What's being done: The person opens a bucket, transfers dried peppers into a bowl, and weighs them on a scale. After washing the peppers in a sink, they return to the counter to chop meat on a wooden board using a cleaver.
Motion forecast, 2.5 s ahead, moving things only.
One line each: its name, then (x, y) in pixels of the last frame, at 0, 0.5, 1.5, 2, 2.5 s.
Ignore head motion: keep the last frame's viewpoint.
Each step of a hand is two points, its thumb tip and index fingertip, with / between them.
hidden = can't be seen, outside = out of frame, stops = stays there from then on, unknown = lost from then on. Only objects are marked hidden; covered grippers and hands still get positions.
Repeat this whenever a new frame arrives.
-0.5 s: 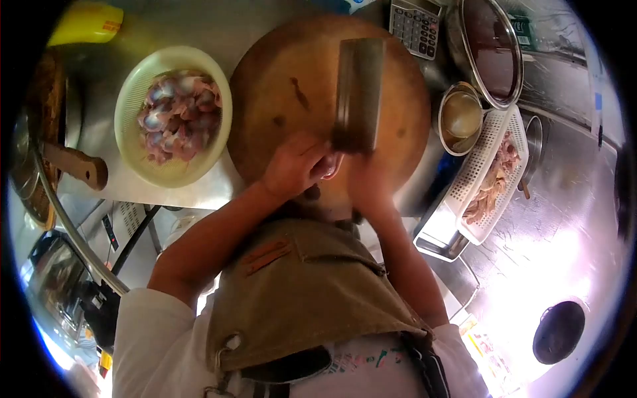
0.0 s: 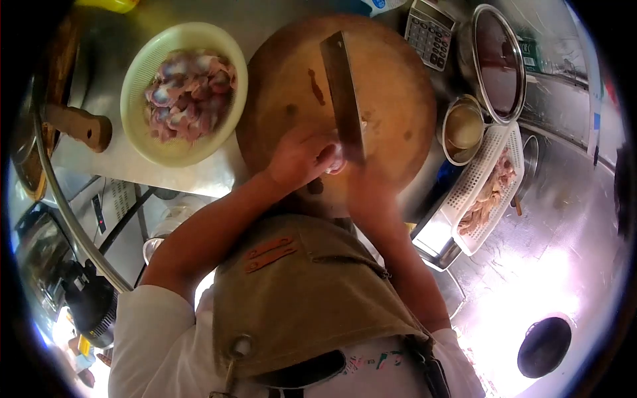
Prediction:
steel cleaver: (344, 104) (334, 96) (433, 120) (426, 154) (362, 116)
piece of raw gizzard meat: (333, 158) (330, 157) (357, 143) (353, 166) (338, 170)
left hand: (332, 150)/(334, 142) (330, 149)/(327, 146) (352, 165)/(360, 159) (367, 173)/(360, 156) (334, 161)/(339, 154)
right hand: (353, 185)/(357, 176) (339, 174)/(349, 163) (416, 167)/(412, 177) (409, 200)/(407, 207) (360, 186)/(366, 187)

